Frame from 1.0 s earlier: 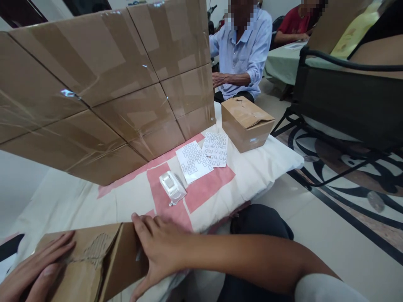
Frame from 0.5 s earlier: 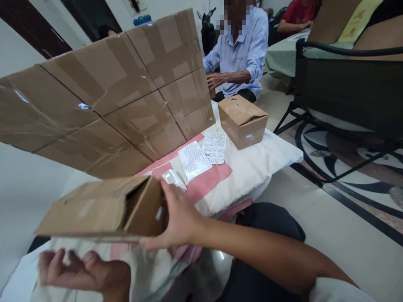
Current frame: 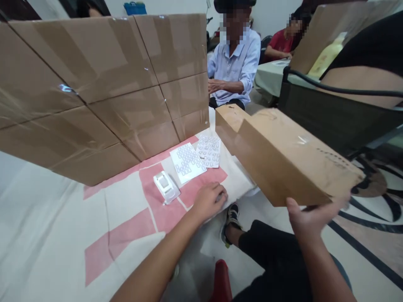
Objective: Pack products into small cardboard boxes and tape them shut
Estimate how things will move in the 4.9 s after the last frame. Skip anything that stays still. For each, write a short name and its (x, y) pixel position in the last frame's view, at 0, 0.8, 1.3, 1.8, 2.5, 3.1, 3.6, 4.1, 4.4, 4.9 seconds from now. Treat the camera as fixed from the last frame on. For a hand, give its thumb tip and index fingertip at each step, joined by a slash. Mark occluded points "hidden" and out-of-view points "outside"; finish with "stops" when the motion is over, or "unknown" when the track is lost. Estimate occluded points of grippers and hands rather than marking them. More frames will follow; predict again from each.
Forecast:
closed cardboard box with a label: (293, 159) (261, 141) (232, 120) stops
cardboard box with torn flaps: hidden hidden hidden outside (70, 121) (49, 122) (39, 132) outside outside (91, 199)
red snack packet: hidden hidden hidden (55, 145) (55, 145) (55, 145) (31, 150) outside outside outside
left hand: (227, 194)/(226, 196) (226, 195)/(224, 198) (226, 195)/(226, 195) (70, 187)/(80, 188) (4, 205)/(23, 208) (26, 162)/(15, 169) (41, 153)/(53, 149) outside (36, 289)/outside outside/(54, 292)
right hand: (278, 195)/(338, 171) (252, 164)/(288, 150) (228, 150)/(248, 137) (160, 142)/(167, 144) (50, 132)/(60, 121) (50, 139)/(50, 128) (45, 150)/(42, 143) outside (29, 237)/outside (136, 223)/(103, 213)

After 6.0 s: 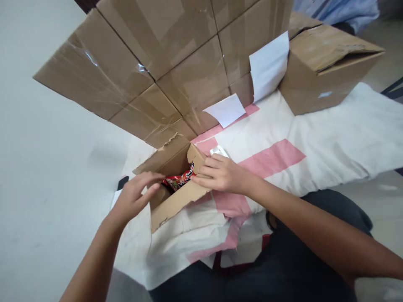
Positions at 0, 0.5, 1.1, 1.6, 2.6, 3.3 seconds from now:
cardboard box with torn flaps: (174, 182) (175, 184) (177, 170) (170, 164) (163, 167) (163, 167)
white tape dispenser: (220, 153) (220, 153) (220, 160) (222, 161) (227, 159) (229, 160)
left hand: (163, 184)/(170, 178) (125, 194)/(142, 168) (174, 182)/(172, 167) (166, 177)/(163, 165) (222, 152)/(222, 146) (233, 172)/(226, 144)
right hand: (203, 176)/(193, 178) (194, 175)/(194, 151) (217, 145)/(215, 144) (226, 153)/(233, 157) (219, 146)/(225, 149) (220, 159)/(228, 153)

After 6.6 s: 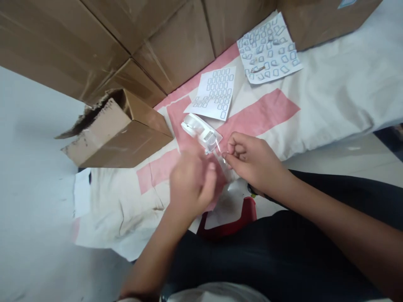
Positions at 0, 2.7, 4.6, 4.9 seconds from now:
cardboard box with torn flaps: (117, 133) (117, 133) (117, 133) (95, 166)
left hand: (214, 167)/(215, 145) (147, 259)/(153, 257) unknown
right hand: (225, 155)/(233, 157) (102, 189)/(105, 189) unknown

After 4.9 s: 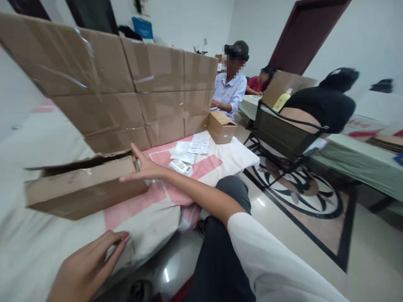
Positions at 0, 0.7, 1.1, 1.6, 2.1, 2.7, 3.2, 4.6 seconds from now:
cardboard box with torn flaps: (87, 186) (125, 203) (124, 207) (129, 208) (133, 210) (133, 208) (136, 202) (126, 212)
strip of clear tape: hidden hidden hidden hidden hidden (120, 201) (123, 199) (135, 200)
right hand: (118, 181)/(132, 144) (158, 207)/(148, 164) (160, 209)/(150, 165) (167, 207)/(158, 166) (159, 187)/(155, 163) (160, 188)/(154, 166) (160, 185)/(156, 163) (160, 189)/(153, 162)

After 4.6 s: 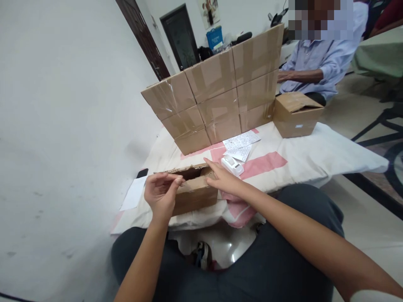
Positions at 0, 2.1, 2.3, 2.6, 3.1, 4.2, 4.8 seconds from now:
cardboard box with torn flaps: (189, 190) (171, 182) (171, 182) (171, 182) (171, 182) (179, 187) (179, 188)
strip of clear tape: (183, 182) (175, 175) stops
small white label sticker: hidden hidden hidden hidden (239, 146) (208, 167) (205, 173)
left hand: (181, 179)/(166, 177) (201, 226)/(206, 224) (211, 226)/(213, 224) (212, 228)/(212, 223) (211, 227)/(209, 224) (210, 237)/(214, 229) (207, 235)/(213, 229)
right hand: (206, 179)/(204, 158) (248, 150)/(252, 148) (245, 147)/(248, 142) (243, 146)/(239, 145) (239, 146)/(238, 147) (209, 168)/(207, 166) (203, 172)/(206, 170)

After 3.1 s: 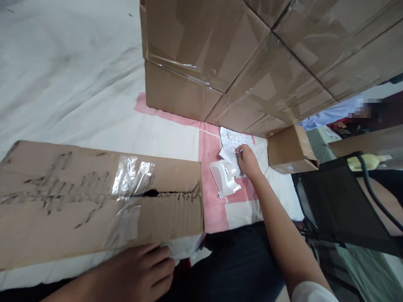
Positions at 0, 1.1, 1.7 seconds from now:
cardboard box with torn flaps: (104, 201) (123, 208) (119, 207)
small white label sticker: (239, 151) (210, 185) (196, 190)
left hand: (166, 282)/(166, 279) (155, 290)/(167, 276) (149, 284)/(165, 275)
right hand: (239, 152)/(235, 151) (211, 187)/(212, 183) (196, 190)/(197, 180)

